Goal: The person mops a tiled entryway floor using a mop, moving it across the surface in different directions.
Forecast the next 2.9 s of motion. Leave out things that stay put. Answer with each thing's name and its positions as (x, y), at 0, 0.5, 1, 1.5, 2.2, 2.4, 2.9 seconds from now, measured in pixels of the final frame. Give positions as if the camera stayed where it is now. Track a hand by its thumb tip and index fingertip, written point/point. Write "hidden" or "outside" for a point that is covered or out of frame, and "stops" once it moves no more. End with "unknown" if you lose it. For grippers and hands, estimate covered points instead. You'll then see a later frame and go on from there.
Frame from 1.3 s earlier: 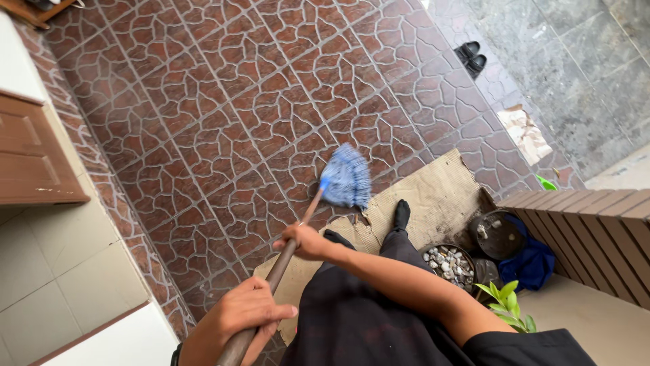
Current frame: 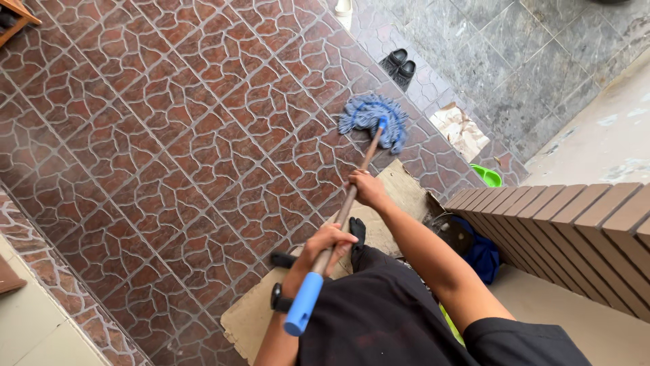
blue string mop with wooden handle: (350, 198) (296, 261) outside outside (308, 216) (305, 202) (245, 280)
left hand: (350, 244)/(347, 239) (259, 356)/(267, 353) outside outside (277, 291)/(282, 284) (270, 269)/(273, 264) outside
right hand: (347, 186)/(352, 185) (293, 248)/(300, 248) outside outside (312, 218)/(308, 211) (312, 199)/(312, 196) (249, 272)/(258, 270)

